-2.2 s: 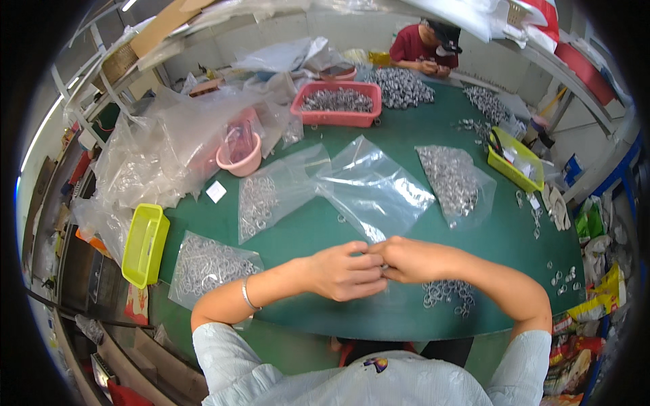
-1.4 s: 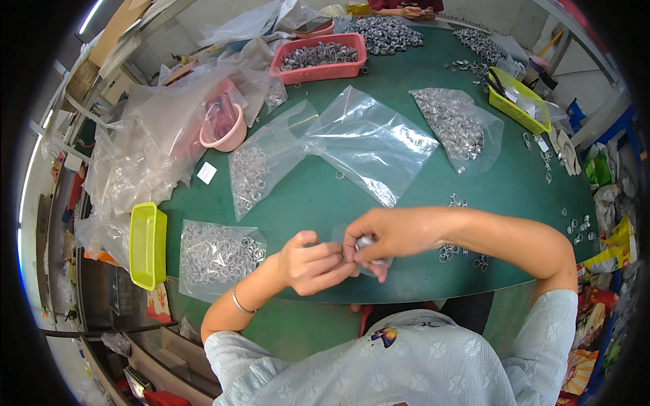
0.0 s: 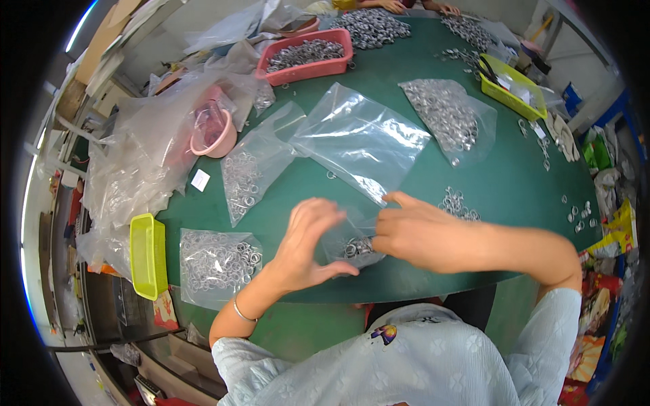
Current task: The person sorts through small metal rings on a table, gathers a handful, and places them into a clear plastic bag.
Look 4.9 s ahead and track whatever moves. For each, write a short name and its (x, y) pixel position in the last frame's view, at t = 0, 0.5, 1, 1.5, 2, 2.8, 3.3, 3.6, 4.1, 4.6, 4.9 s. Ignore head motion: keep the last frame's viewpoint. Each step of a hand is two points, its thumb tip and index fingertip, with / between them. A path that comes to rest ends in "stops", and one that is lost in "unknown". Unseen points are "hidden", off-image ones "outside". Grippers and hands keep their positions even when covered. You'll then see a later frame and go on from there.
small clear bag of metal parts: (353, 242) (331, 175) (258, 71) (255, 88) (245, 93) stops
handful of metal rings: (456, 206) (456, 206) (456, 206) (456, 206) (456, 206) (456, 206) (456, 206) (456, 206) (456, 206) (456, 206) (465, 222)
small metal piece: hidden hidden hidden hidden hidden (284, 96) (358, 141) (366, 175) (342, 197) (339, 185) (337, 198)
left hand: (353, 249)/(346, 221) (311, 122)/(304, 126) (241, 46)/(238, 48) (238, 82)/(236, 81) (281, 91)/(288, 83) (287, 98)/(283, 94) (352, 144)/(350, 132) (359, 179)/(358, 167) (339, 198)/(340, 195) (337, 187)/(336, 184) (333, 198)/(336, 193)
right hand: (399, 251)/(393, 247) (478, 259)/(475, 251) (483, 264)/(484, 255) (483, 267)/(483, 258) (481, 271)/(480, 266) (481, 267)/(479, 264) (483, 261)/(480, 258) (484, 258)/(481, 254) (483, 247)/(486, 240) (469, 207)/(468, 210) (482, 220)/(476, 222)

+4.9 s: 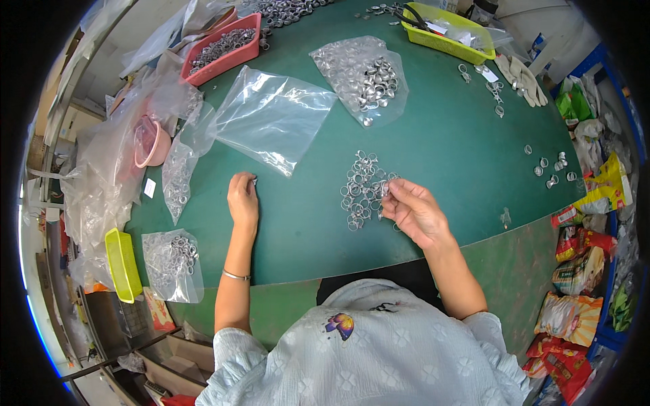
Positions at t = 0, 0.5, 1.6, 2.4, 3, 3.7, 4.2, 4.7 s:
large clear plastic bag: (273, 118) (273, 118) (265, 107) (256, 106) (295, 132) (304, 135) stops
handful of metal rings: (370, 189) (373, 191) (368, 200) (364, 199) (374, 178) (287, 123) stops
left hand: (251, 182)/(252, 177) (345, 203)/(349, 192) (300, 156)/(293, 138) (267, 144)/(264, 139) (280, 168)/(276, 168) (292, 178)/(289, 174) (317, 212)/(310, 190) (313, 223)/(299, 202)
right hand: (394, 184)/(387, 187) (397, 207)/(399, 197) (378, 230)/(359, 185) (372, 205)/(361, 193) (364, 167)/(361, 165) (365, 184)/(352, 170) (396, 206)/(396, 177) (421, 146)/(418, 128)

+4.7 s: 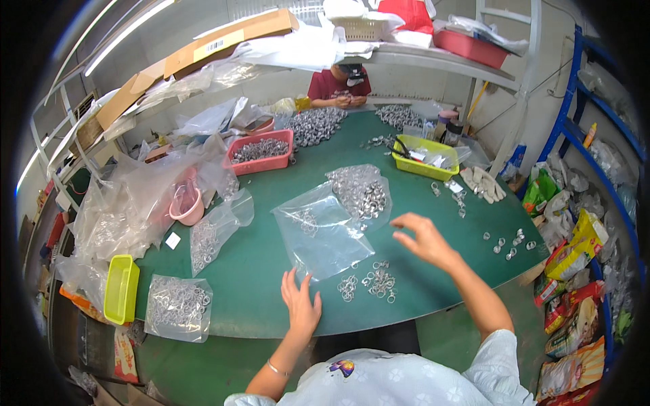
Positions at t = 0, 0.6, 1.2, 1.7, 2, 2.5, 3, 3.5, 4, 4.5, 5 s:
white pack of plastic bags: (357, 10) (357, 10) (342, 16) (345, 19) (343, 19) (343, 19) (343, 19) (346, 16) (342, 15) (339, 16) (335, 11)
left hand: (317, 297)/(310, 277) (308, 322)/(291, 308) (317, 35)/(312, 14) (335, 10)/(338, 11) (341, 10)/(344, 11) (337, 6)/(338, 9) (345, 9)/(342, 8) (342, 5)/(343, 2) (337, 2)/outside (334, 2)/(336, 2) (311, 9)/(312, 9)
right hand: (397, 236)/(395, 225) (383, 52)/(384, 44) (354, 11)/(357, 11) (353, 17)/(357, 21) (353, 18)/(355, 20) (354, 17)/(356, 21) (354, 17)/(356, 21) (350, 13)/(355, 19) (349, 10)/(352, 13) (350, 13)/(351, 14) (345, 7)/(346, 2)

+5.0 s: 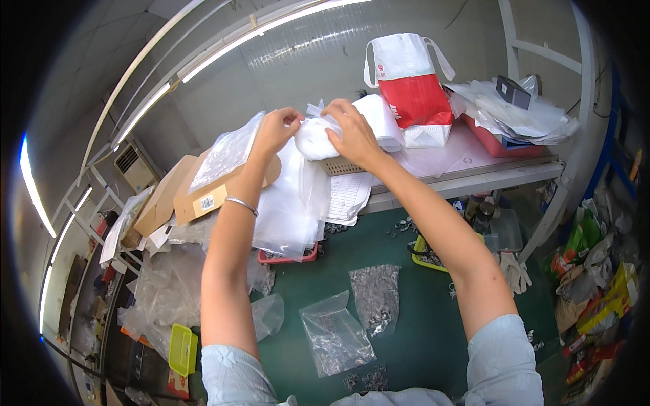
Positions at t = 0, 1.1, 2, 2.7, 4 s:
small clear plastic bag: (307, 124) (297, 131) (292, 326) (308, 389) (299, 405)
left hand: (298, 123)/(300, 120) (288, 144)/(284, 140) (244, 325)/(245, 326) (293, 388)/(277, 378) outside
right hand: (329, 129)/(329, 117) (328, 131)/(333, 122) (334, 328)/(343, 288) (332, 378)/(332, 383) outside/(309, 405)

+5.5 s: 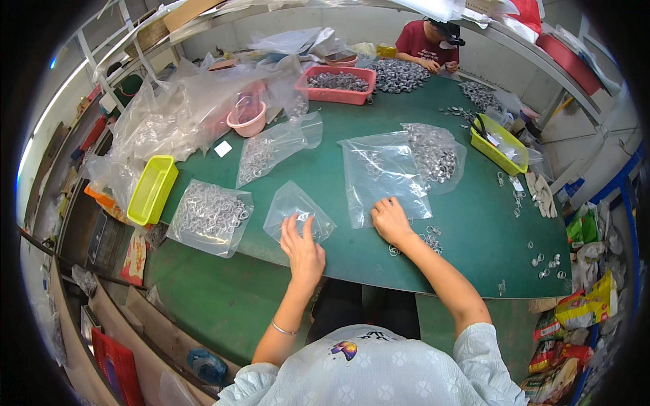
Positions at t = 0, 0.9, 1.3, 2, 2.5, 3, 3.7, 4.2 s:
large clear plastic bag: (384, 178) (384, 178) (384, 175) (375, 176) (388, 185) (392, 191) (390, 205) (385, 206)
handful of metal rings: (373, 162) (373, 162) (373, 162) (373, 162) (373, 162) (373, 162) (373, 162) (359, 197)
left hand: (313, 243)/(309, 221) (369, 270)/(370, 259) (370, 270)/(371, 259) (367, 252)/(368, 233) (348, 225)/(361, 206) (363, 204)/(358, 211) (387, 249)/(381, 246) (385, 257)/(380, 253)
right hand: (376, 221)/(375, 214) (423, 212)/(419, 207) (410, 212)/(408, 207) (410, 189)/(413, 195) (422, 189)/(423, 197) (400, 228)/(394, 224) (347, 203)/(356, 175) (349, 209)/(342, 196)

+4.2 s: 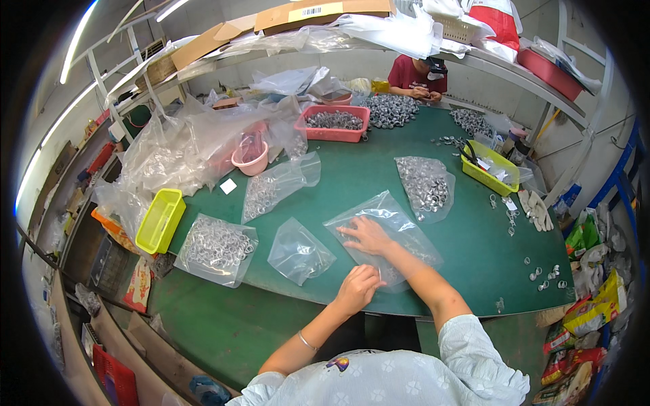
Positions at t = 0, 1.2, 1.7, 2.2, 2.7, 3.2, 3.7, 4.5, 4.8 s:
large clear plastic bag: (382, 238) (384, 229) (383, 227) (374, 226) (374, 226) (365, 226) stops
handful of metal rings: (357, 229) (393, 241) (391, 259) (377, 271) (369, 289) (354, 289) (340, 275) (356, 289) (360, 293)
left hand: (383, 284)/(378, 281) (384, 298)/(382, 287) (376, 258)/(390, 251) (380, 264)/(384, 261) (381, 280)/(385, 277) (365, 281)/(369, 276) (358, 276)/(358, 270) (360, 272)/(371, 271) (365, 277)/(371, 277)
right hand: (349, 242)/(343, 230) (389, 219)/(388, 227) (382, 254)/(382, 257) (375, 220)/(371, 210) (367, 212)/(367, 201) (350, 214)/(349, 198) (353, 248)/(352, 237) (364, 271)/(361, 268) (384, 274)/(382, 257)

